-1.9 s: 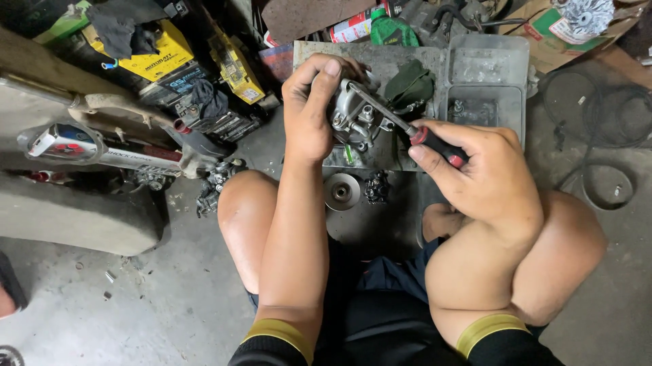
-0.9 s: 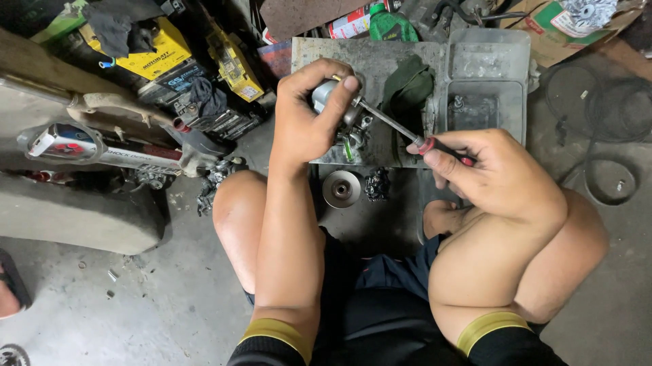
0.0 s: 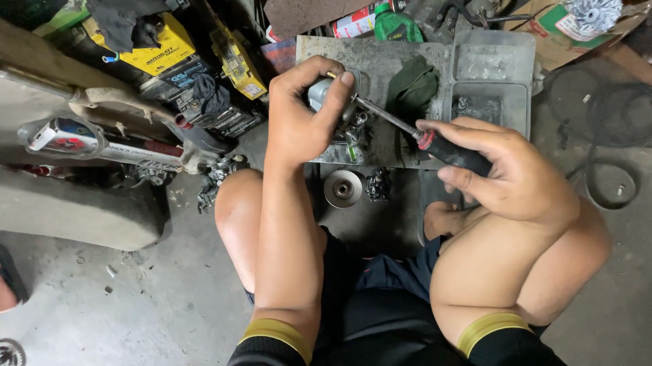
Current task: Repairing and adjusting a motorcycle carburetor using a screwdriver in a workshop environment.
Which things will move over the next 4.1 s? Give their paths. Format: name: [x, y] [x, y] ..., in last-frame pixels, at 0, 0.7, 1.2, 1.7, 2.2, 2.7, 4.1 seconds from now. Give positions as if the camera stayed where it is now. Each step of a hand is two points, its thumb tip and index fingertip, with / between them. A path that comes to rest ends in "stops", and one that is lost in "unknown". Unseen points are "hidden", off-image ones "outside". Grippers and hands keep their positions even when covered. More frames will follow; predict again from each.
silver motorcycle carburetor: [342, 112] [346, 115] [345, 122] [346, 123] [345, 124] [343, 126] [336, 131]
red and black screwdriver: [427, 139] [423, 129] [427, 132] [423, 127] [423, 126] [421, 126] [406, 137]
left hand: [347, 83]/[346, 84] [339, 86]/[346, 86] [342, 94]/[347, 90] [342, 96]/[347, 92] [343, 97]/[347, 90] [340, 96]/[344, 94] [323, 103]/[326, 108]
right hand: [445, 174]/[422, 126] [429, 140]/[418, 130] [435, 144]/[422, 133] [432, 140]/[424, 125] [432, 140]/[425, 121] [428, 141]/[428, 117] [414, 152]/[411, 125]

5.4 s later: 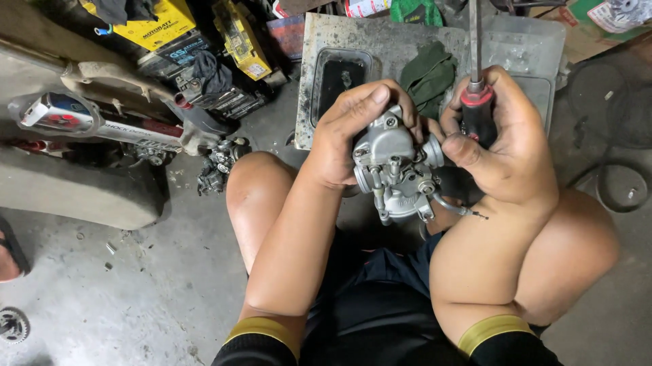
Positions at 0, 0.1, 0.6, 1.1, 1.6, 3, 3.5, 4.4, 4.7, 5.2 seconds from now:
silver motorcycle carburetor: [395, 165] [394, 160] [399, 117] [415, 91] [403, 108] [408, 127] [406, 127] [429, 133] [435, 136] [439, 143]
red and black screwdriver: [477, 97] [474, 92] [452, 65] [476, 54] [472, 50] [544, 87] [531, 96] [536, 108] [528, 110] [528, 106]
left hand: [383, 90]/[406, 119] [375, 81]/[403, 110] [338, 57]/[372, 54] [387, 66]/[396, 32] [375, 64]/[401, 54] [405, 81]/[417, 68] [419, 96]/[417, 73] [446, 123]/[440, 87] [446, 123]/[448, 89] [445, 127]/[450, 93]
right hand: [443, 144]/[458, 102] [440, 142]/[457, 98] [473, 75]/[441, 66] [481, 67]/[463, 56] [447, 85]/[462, 53] outside outside outside outside outside

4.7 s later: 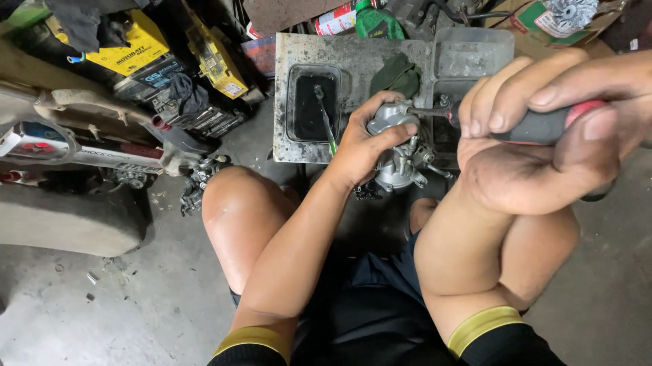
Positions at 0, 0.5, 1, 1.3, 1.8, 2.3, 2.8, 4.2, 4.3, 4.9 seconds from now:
silver motorcycle carburetor: [398, 145] [403, 152] [408, 163] [408, 167] [407, 169] [410, 172] [416, 175] [416, 180] [417, 181] [407, 178]
red and black screwdriver: [458, 115] [456, 111] [434, 118] [432, 121] [414, 127] [403, 134] [461, 151] [439, 162] [440, 164] [427, 151]
left hand: [406, 133]/[405, 102] [406, 137]/[407, 106] [406, 143]/[411, 118] [405, 147]/[409, 120] [402, 150]/[408, 127] [406, 148]/[410, 127] [418, 161]/[421, 132] [418, 164]/[430, 133] [418, 165]/[429, 131] [401, 160]/[410, 130]
right hand: [611, 121]/[551, 99] [619, 72]/[566, 75] [582, 81]/[518, 95] [483, 84]/[518, 89] [522, 70]/[501, 95] [511, 116]/[482, 138] [596, 229]/[544, 169] [569, 245]/[547, 215] [556, 249]/[549, 222] [494, 214]/[526, 198]

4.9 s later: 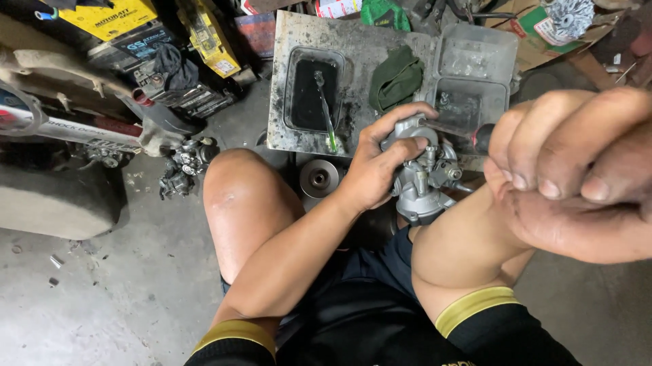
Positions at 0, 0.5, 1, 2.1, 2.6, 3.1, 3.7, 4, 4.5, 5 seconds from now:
silver motorcycle carburetor: [423, 168] [423, 168] [429, 163] [440, 186] [444, 184] [446, 186] [445, 186] [446, 191] stops
red and black screwdriver: [481, 138] [476, 130] [470, 127] [498, 175] [499, 171] [498, 175] [526, 165] [524, 177] [507, 175] [497, 171]
left hand: [418, 149]/[432, 118] [418, 146]/[429, 117] [424, 140]/[434, 99] [434, 176]/[445, 146] [438, 173]/[445, 144] [438, 177]/[448, 148] [437, 181]/[445, 149] [437, 188]/[444, 157] [434, 182]/[441, 152] [433, 180]/[439, 155]
right hand: [545, 207]/[602, 192] [598, 169]/[603, 174] [517, 157]/[582, 163] [584, 264]/[641, 282] [609, 235]/[628, 259] [590, 227]/[626, 260] outside/[651, 176] outside outside/[643, 237] outside/[624, 225]

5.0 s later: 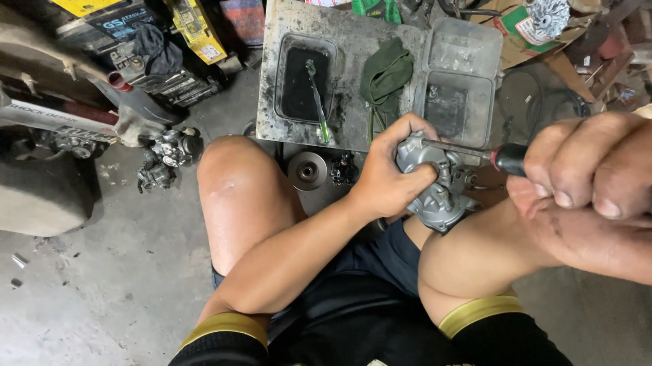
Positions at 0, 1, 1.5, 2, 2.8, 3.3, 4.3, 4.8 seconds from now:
silver motorcycle carburetor: [435, 181] [439, 179] [426, 167] [416, 151] [399, 138] [397, 134] [360, 98] [379, 106]
red and black screwdriver: [497, 157] [577, 210] [589, 218] [510, 173] [499, 159] [480, 136] [495, 90] [445, 71]
left hand: [427, 171]/[433, 146] [434, 177]/[441, 150] [413, 161]/[419, 131] [401, 140]/[399, 111] [381, 127]/[379, 99] [378, 125]/[377, 96] [361, 101]/[344, 78] [405, 117]/[372, 86]

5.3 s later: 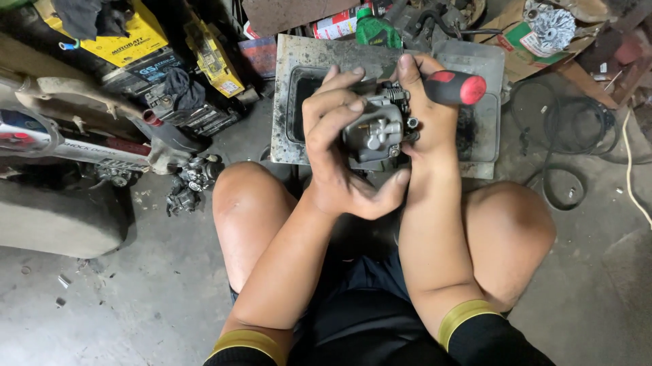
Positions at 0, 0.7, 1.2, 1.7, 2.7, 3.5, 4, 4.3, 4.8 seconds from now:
silver motorcycle carburetor: [377, 128] [407, 125] [413, 130] [409, 132] [384, 127] [383, 129] [383, 130] [384, 130] [370, 124]
red and black screwdriver: [432, 84] [481, 94] [502, 100] [500, 103] [488, 186] [447, 154] [446, 154] [443, 158] [438, 174]
left hand: [402, 161]/[357, 107] [352, 98]/[331, 78] [361, 94]/[399, 86] [380, 107]/[402, 85] [360, 112]/[386, 98] [345, 111]/[380, 100] [354, 114]/[379, 103] [359, 115]/[382, 104] [341, 118]/[361, 104]
right hand: [407, 62]/[398, 67] [465, 68]/[452, 80] [488, 89]/[479, 95] [479, 113]/[467, 105] [531, 213]/[489, 204] [453, 165]/[449, 127] [457, 165]/[439, 142] [410, 191]/[425, 155] [363, 200]/[430, 181]

